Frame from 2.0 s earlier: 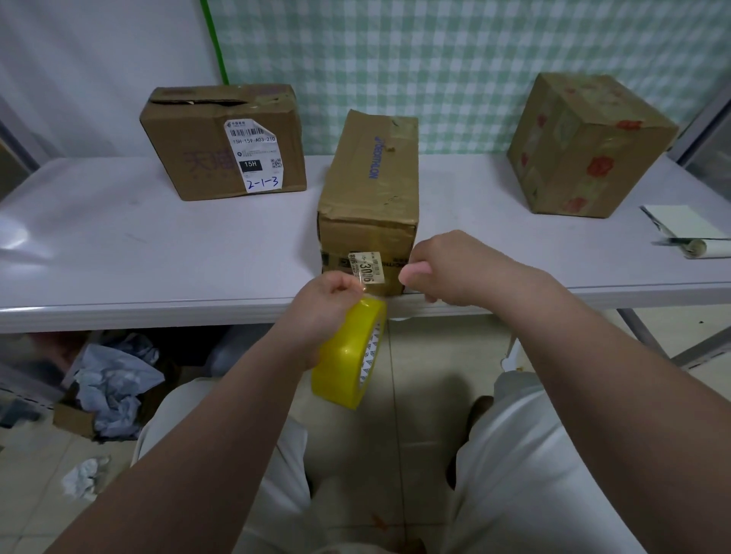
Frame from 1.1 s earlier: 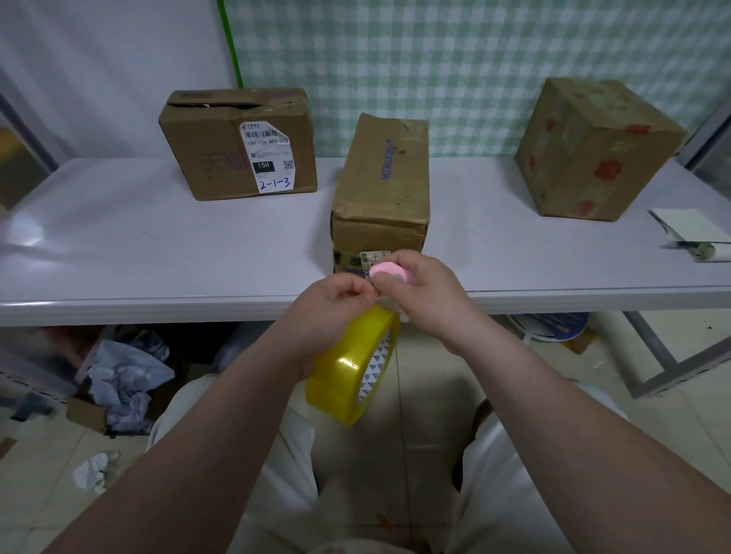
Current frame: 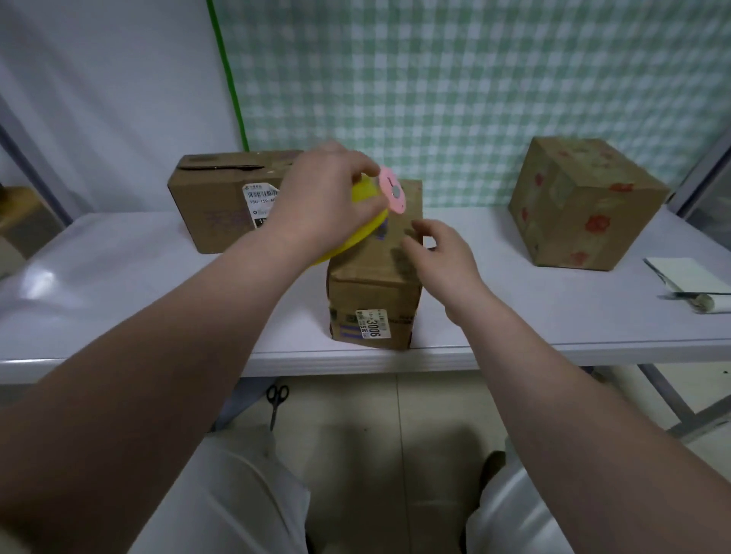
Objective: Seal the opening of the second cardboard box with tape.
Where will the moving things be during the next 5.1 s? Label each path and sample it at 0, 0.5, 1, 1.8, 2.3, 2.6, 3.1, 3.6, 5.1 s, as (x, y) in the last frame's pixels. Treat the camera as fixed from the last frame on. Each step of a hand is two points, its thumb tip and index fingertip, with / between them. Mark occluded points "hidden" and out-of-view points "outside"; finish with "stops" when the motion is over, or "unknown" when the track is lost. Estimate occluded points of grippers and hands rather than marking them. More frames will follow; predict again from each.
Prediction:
yellow tape roll: (352, 219) (361, 202) (363, 214) (363, 214) (363, 214) (368, 212) (300, 201) (262, 282) (264, 304)
long Decathlon cardboard box: (375, 268) (375, 268) (373, 280) (377, 275) (381, 273) (383, 268) (383, 243) (392, 247) (397, 234)
small pink box cutter: (392, 190) (429, 223) (427, 220) (427, 220) (427, 220) (427, 220) (360, 182) (313, 265) hidden
left hand: (389, 192)/(381, 163) (412, 241)/(416, 206) (378, 284)/(348, 271) (350, 259)/(347, 278) (353, 258)/(337, 271) (356, 245)/(351, 188) (328, 231)/(300, 212) (292, 300)/(267, 285) (370, 207)/(390, 225)
right hand: (401, 238)/(409, 221) (384, 267)/(402, 240) (376, 280)/(393, 261) (385, 305)/(401, 277) (389, 301)/(409, 274) (385, 281)/(429, 234) (333, 280)/(401, 247) (406, 244)/(434, 230) (410, 303)/(410, 250)

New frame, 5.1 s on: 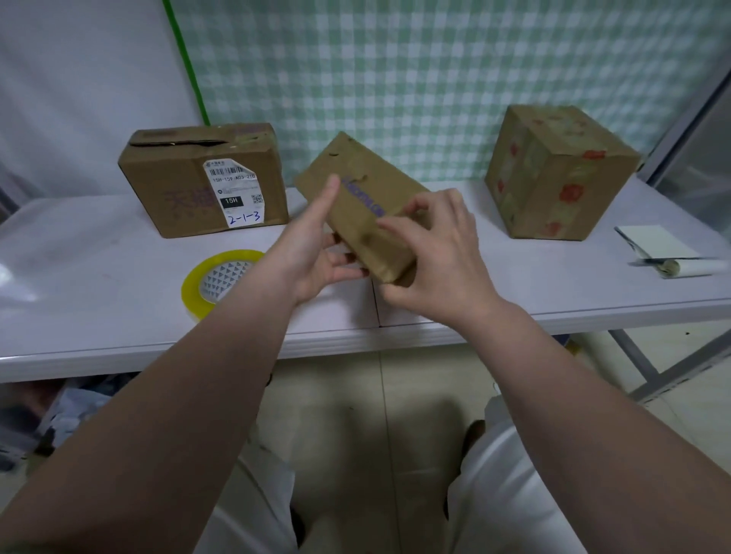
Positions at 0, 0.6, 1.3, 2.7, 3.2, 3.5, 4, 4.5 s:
yellow tape roll: (222, 284) (222, 284) (222, 284) (222, 284) (222, 284) (222, 284) (228, 284) (239, 225)
long Decathlon cardboard box: (368, 208) (379, 246) (421, 251) (397, 259) stops
small pink box cutter: hidden (287, 265) (287, 265) (287, 265) (287, 265) (287, 265) (287, 265) (275, 172)
left hand: (337, 179)/(361, 199) (364, 238)/(370, 263) (364, 235)/(384, 218) (347, 241)/(344, 227) (350, 236)/(345, 232) (350, 238)/(348, 227) (277, 296)/(267, 252) (269, 229)/(244, 147)
right hand: (384, 280)/(383, 225) (412, 245)/(414, 225) (444, 238)/(432, 231) (394, 239)/(398, 214) (431, 240)/(461, 219) (431, 238)/(466, 217) (392, 226)/(408, 207) (287, 168)/(306, 152)

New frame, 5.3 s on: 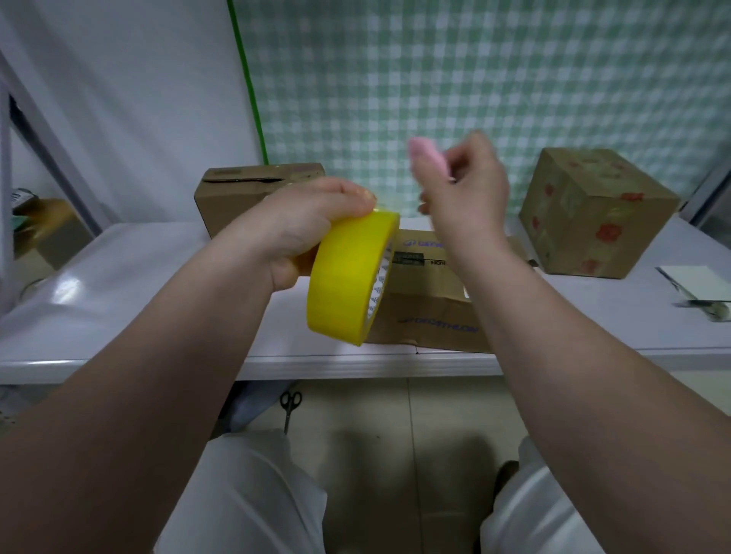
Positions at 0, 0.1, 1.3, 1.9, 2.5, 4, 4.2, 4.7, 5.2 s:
yellow tape roll: (352, 275) (356, 288) (442, 208) (424, 200) (399, 212) (380, 221) (381, 222) (390, 218) (409, 219)
small pink box cutter: (428, 157) (457, 165) hidden (478, 148) (405, 146) (403, 157) (405, 157) (446, 172) hidden
left hand: (378, 204)/(382, 204) (381, 214)/(386, 214) (386, 203)/(390, 214) (367, 223)/(366, 231) (335, 249)/(334, 252) (339, 271)/(343, 286) (370, 266)/(380, 255) (392, 271)/(375, 244) (398, 267)/(370, 243)
right hand: (410, 147)/(439, 170) (449, 167)/(463, 174) (457, 221)/(478, 199) (453, 193)/(463, 151) (422, 186)/(394, 157) (411, 204)/(383, 169) (412, 203)/(386, 167) (416, 215)/(421, 175) (425, 230)/(437, 223)

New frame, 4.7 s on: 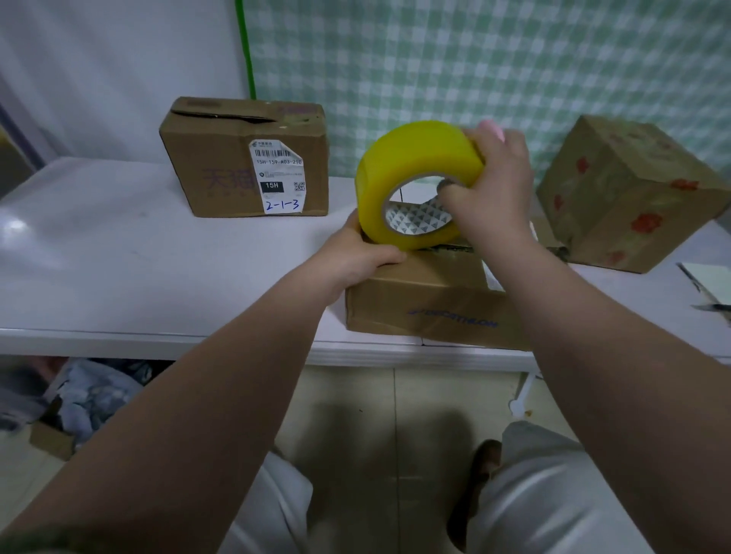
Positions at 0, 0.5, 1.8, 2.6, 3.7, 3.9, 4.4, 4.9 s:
yellow tape roll: (419, 185) (432, 188) (454, 195) (558, 209) (587, 229) (583, 228) (572, 223) (515, 227)
long Decathlon cardboard box: (445, 282) (448, 283) (418, 279) (419, 272) (417, 270) (415, 268) (405, 268) (349, 264)
small pink box cutter: (491, 130) hidden hidden (660, 137) (658, 148) (651, 145) (678, 148) (635, 204)
left hand: (406, 249)/(385, 213) (413, 246)/(379, 212) (439, 259)/(372, 209) (441, 258)/(378, 207) (493, 273)/(409, 209) (524, 281)/(438, 214) (532, 291)/(458, 222) (473, 285)/(398, 241)
right hand: (445, 183)/(456, 132) (451, 203)/(466, 195) (468, 215)/(488, 212) (606, 188)/(620, 135) (636, 208)/(622, 173) (632, 206)/(617, 174) (603, 200)/(628, 146) (525, 219)/(573, 192)

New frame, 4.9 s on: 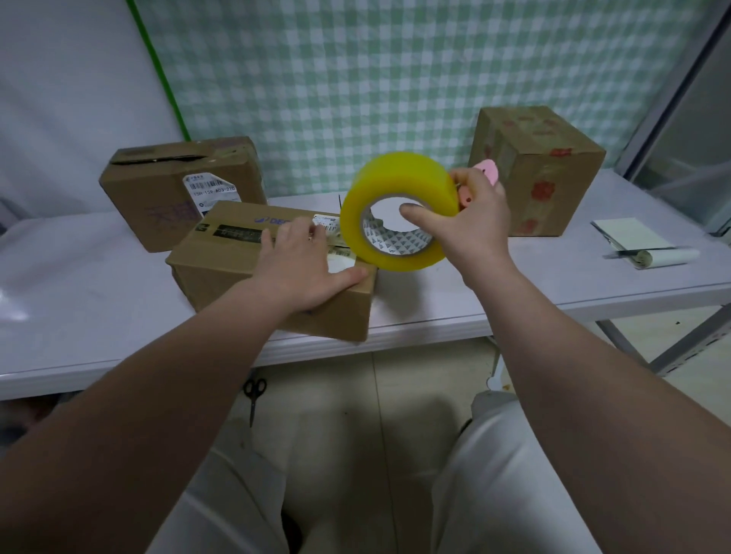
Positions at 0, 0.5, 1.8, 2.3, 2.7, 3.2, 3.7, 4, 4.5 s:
yellow tape roll: (400, 211) (387, 207) (426, 268) (424, 276) (422, 279) (401, 133) (299, 76) (231, 66) (186, 49)
long Decathlon cardboard box: (278, 268) (275, 272) (280, 271) (283, 271) (288, 273) (305, 239) (258, 229) (215, 226) (212, 210)
small pink box cutter: (483, 176) (469, 188) (499, 239) (497, 256) (493, 268) (513, 25) outside hidden hidden
left hand: (373, 266)/(319, 242) (384, 284)/(331, 235) (375, 278)/(375, 235) (330, 249)/(319, 222) (245, 235)/(229, 224) (267, 190)/(264, 226) (291, 169)/(283, 146) (212, 142)/(221, 130) (176, 121)/(180, 115)
right hand: (401, 203)/(441, 175) (405, 217)/(425, 196) (453, 267)/(464, 243) (449, 279)/(460, 265) (445, 285)/(452, 275) (430, 86)/(444, 60) (281, 24)/outside outside/(235, 7) outside/(169, 14)

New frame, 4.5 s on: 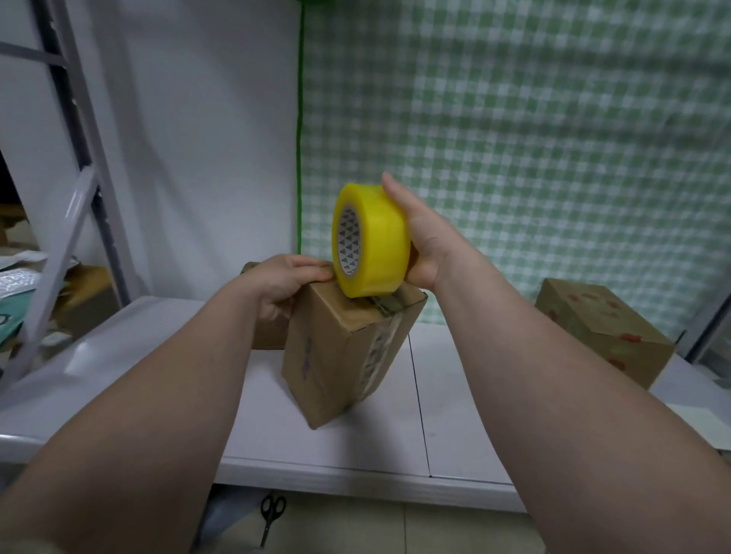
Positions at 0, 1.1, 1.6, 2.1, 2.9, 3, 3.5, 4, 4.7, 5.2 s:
yellow tape roll: (370, 240) (411, 240) (471, 281) (495, 338) (490, 373) (491, 374) (485, 369) (481, 363) (424, 315) (422, 331)
long Decathlon cardboard box: (346, 345) (397, 367) (398, 365) (398, 360) (405, 357) (405, 357) (409, 359) (405, 356) (430, 421) (434, 447)
left hand: (335, 273)/(338, 269) (411, 326)/(381, 291) (415, 324)/(381, 283) (416, 323)/(381, 268) (433, 331)/(411, 267) (448, 297)/(419, 266) (447, 307)/(457, 301) (426, 337)/(383, 255) (378, 325)/(383, 345) (444, 442)/(405, 375)
right hand: (373, 180)/(362, 216) (410, 195)/(400, 215) (472, 210)/(457, 235) (501, 276)/(477, 289) (503, 323)/(469, 325) (503, 323)/(472, 327) (497, 318)/(470, 321) (496, 311)/(474, 319) (424, 272)/(413, 293) (419, 295)/(411, 311)

